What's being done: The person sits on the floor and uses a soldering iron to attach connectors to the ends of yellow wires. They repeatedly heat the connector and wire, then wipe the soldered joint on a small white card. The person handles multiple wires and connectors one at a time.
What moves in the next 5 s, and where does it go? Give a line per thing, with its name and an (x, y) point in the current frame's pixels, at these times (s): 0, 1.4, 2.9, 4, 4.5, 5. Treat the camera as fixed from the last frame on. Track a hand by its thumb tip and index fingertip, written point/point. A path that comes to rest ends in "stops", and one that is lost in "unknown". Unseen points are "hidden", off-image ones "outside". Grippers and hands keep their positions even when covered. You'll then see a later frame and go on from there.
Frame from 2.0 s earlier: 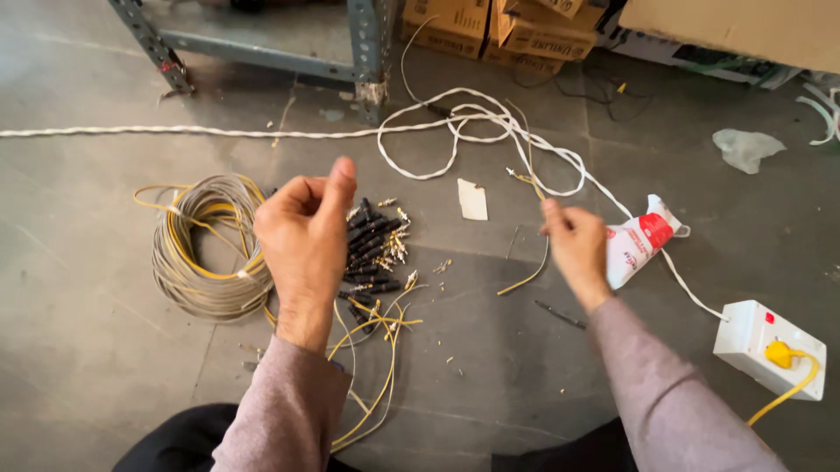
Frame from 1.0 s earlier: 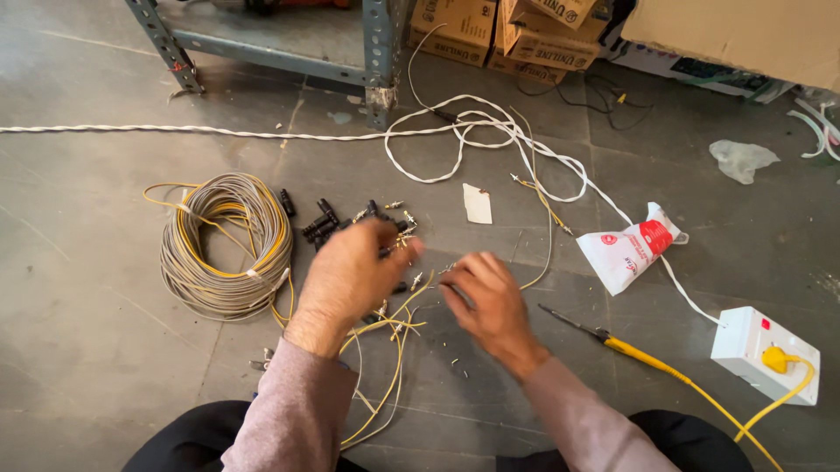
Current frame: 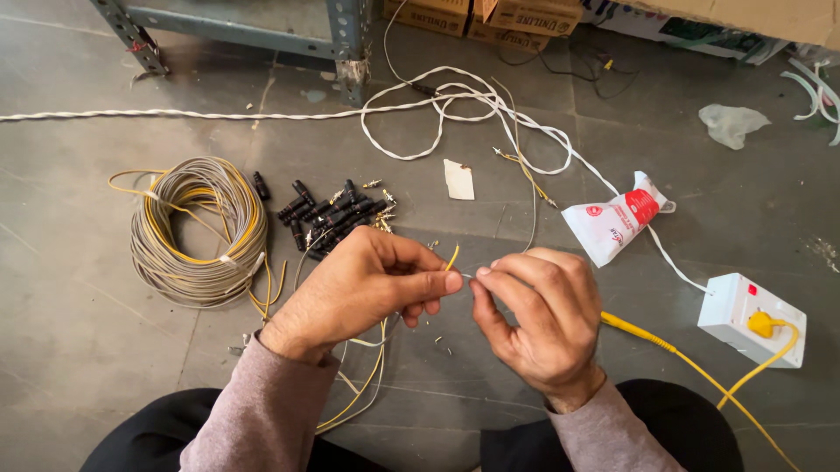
yellow wire with stripped end: (446, 266) (443, 280) (443, 292) (332, 241) (311, 246) (387, 194)
left hand: (454, 281)/(448, 296) (468, 303)/(469, 294) (454, 312)/(464, 299) (458, 303)/(466, 290) (442, 277)/(439, 268) (372, 185)/(380, 195)
right hand: (477, 279)/(488, 273) (483, 295)/(497, 289) (481, 300)/(489, 290) (481, 302)/(495, 284) (490, 261)/(479, 294) (454, 190)/(484, 195)

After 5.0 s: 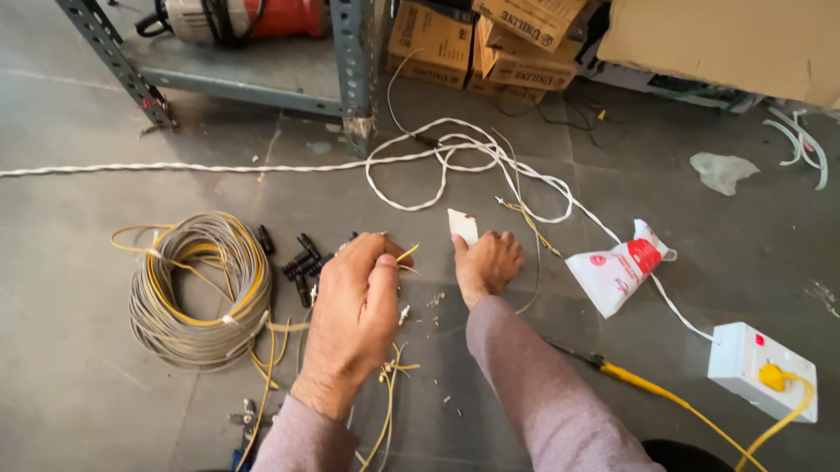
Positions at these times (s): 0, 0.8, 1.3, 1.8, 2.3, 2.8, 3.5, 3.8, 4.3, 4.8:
small white card: (462, 227) (522, 322) (507, 342) (502, 349) (504, 354) (507, 353) (514, 357) (526, 355) (536, 350) (539, 347)
yellow wire with stripped end: (402, 258) (450, 325) (440, 328) (442, 331) (444, 332) (446, 336) (451, 335) (343, 355) (341, 334) (482, 329)
left hand: (392, 257)/(399, 265) (489, 321)/(478, 306) (473, 316)/(467, 310) (478, 320)/(467, 314) (478, 321)/(469, 313) (477, 328)/(467, 319) (485, 329)/(479, 314) (482, 340)/(484, 321) (468, 349)/(478, 332) (481, 344)/(475, 329)
right hand: (457, 239)/(486, 245) (546, 349)/(550, 327) (533, 364)/(534, 341) (521, 359)/(522, 342) (516, 361)/(517, 343) (518, 360)/(518, 344) (535, 360)/(525, 347) (554, 354)/(539, 348) (564, 348)/(549, 348) (566, 346)/(559, 344)

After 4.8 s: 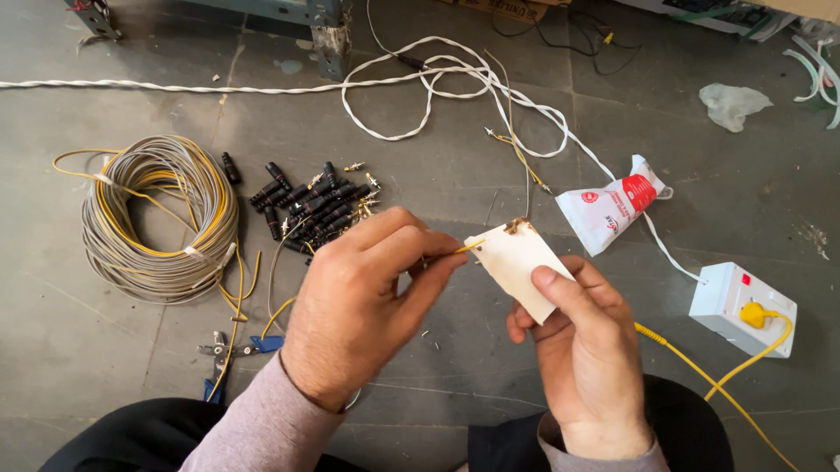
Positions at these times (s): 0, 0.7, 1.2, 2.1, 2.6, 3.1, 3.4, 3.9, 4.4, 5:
yellow wire with stripped end: (459, 250) (438, 235) (433, 268) (468, 245) (476, 260) (469, 255) (468, 257) (473, 269) (431, 274) (315, 281)
left hand: (458, 267)/(452, 250) (446, 247)/(435, 271) (465, 262)/(451, 259) (466, 268)/(464, 266) (462, 270)/(466, 286) (451, 263)/(457, 287) (453, 262)/(451, 294) (459, 276)/(446, 305) (469, 278)/(456, 272) (466, 277)/(447, 277)
right hand: (549, 272)/(541, 270) (539, 274)/(531, 273) (532, 275)/(520, 280) (548, 270)/(538, 270) (546, 271)/(537, 271) (541, 274)/(534, 272) (531, 280)/(528, 270) (534, 277)/(532, 268) (542, 269)/(533, 273) (541, 269)/(533, 272)

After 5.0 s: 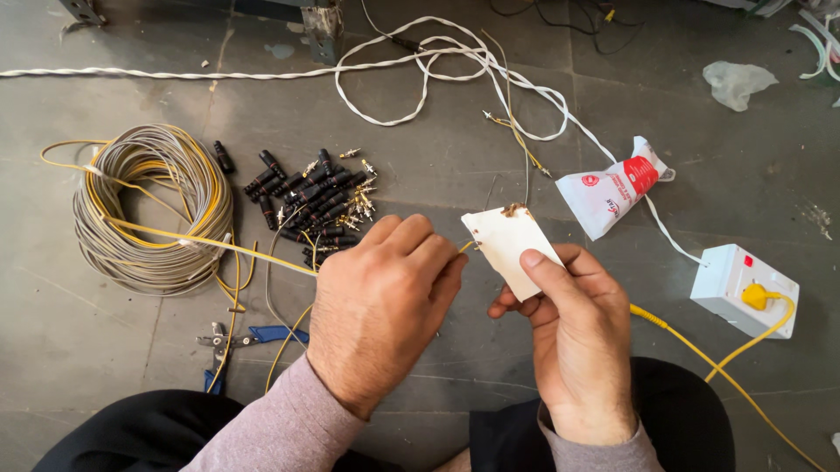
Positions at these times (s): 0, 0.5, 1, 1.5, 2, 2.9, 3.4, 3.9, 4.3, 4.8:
yellow wire with stripped end: (307, 271) (424, 266) (411, 270) (468, 248) (471, 259) (423, 275) (425, 278) (431, 285) (429, 286) (476, 251)
left hand: (462, 265)/(442, 266) (462, 267)/(444, 267) (466, 261)/(453, 281) (460, 257)/(450, 284) (457, 266)/(444, 296) (471, 278)/(455, 285) (472, 282)/(453, 287) (481, 294)/(457, 289) (484, 292)/(472, 300) (466, 264)/(455, 284)
right hand: (539, 255)/(531, 258) (550, 251)/(540, 250) (536, 256)/(527, 264) (528, 262)/(520, 260) (523, 265)/(522, 257) (541, 253)/(532, 257) (530, 257)/(522, 259) (519, 262)/(525, 255) (534, 257)/(529, 256) (539, 255)/(532, 260)

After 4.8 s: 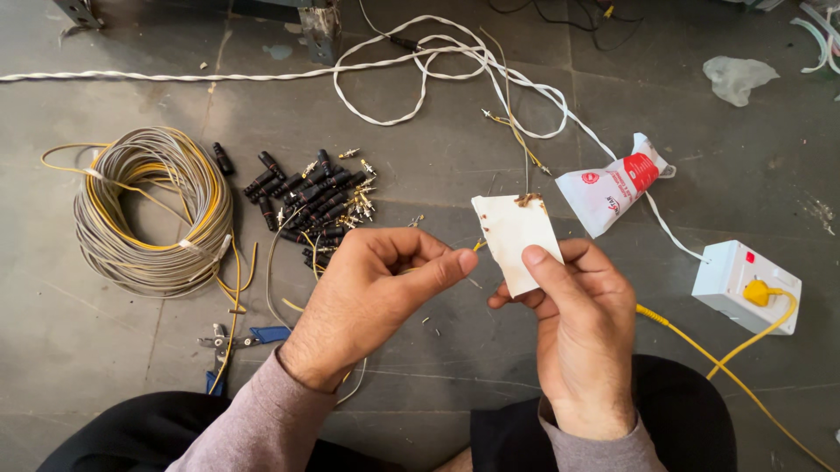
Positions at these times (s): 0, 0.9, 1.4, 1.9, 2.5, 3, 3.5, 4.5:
yellow wire with stripped end: (476, 248) (468, 235) (303, 254) (317, 258) (325, 262) (325, 261) (328, 261) (421, 243)
left hand: (466, 262)/(456, 281) (458, 248)/(455, 268) (468, 255)/(449, 252) (479, 266)/(459, 268) (467, 279)/(466, 262) (467, 277)/(464, 263) (462, 285)/(463, 262) (459, 233)/(452, 235)
right hand: (540, 252)/(533, 256) (541, 255)/(534, 259) (548, 256)/(547, 263) (551, 256)/(549, 267) (551, 253)/(540, 265) (543, 254)/(531, 262) (544, 254)/(530, 261) (544, 258)/(534, 272)

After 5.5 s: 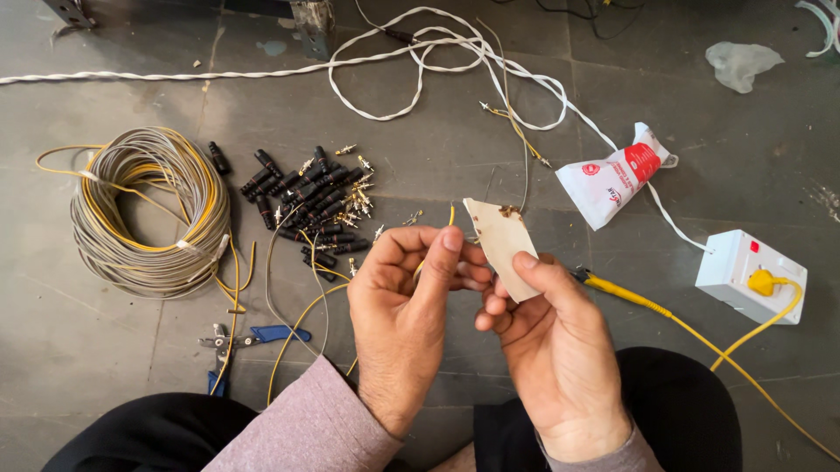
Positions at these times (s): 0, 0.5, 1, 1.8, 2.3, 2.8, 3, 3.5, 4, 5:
small white card: (501, 245) (498, 248) (508, 245) (521, 244) (534, 239) (527, 242) (526, 243) (522, 247) (563, 209) (437, 132)
yellow wire with stripped end: (420, 267) (422, 266) (428, 272) (441, 278) (485, 239) (483, 243) (480, 244) (479, 252) (464, 231) (400, 148)
left hand: (449, 237)/(455, 242) (452, 240)/(454, 244) (463, 247)/(454, 247) (483, 258)/(472, 256) (465, 251)/(475, 269) (465, 249)/(475, 274) (462, 246)/(480, 271) (455, 251)/(476, 272) (441, 236)/(442, 260) (386, 161)/(385, 162)
right hand: (533, 259)/(515, 270) (525, 264)/(511, 277) (531, 263)/(522, 267) (533, 264)/(531, 267) (552, 257)/(547, 256) (548, 261)/(550, 264) (547, 264)/(551, 267) (542, 268)/(549, 266) (574, 239)/(568, 240) (509, 219)/(500, 218)

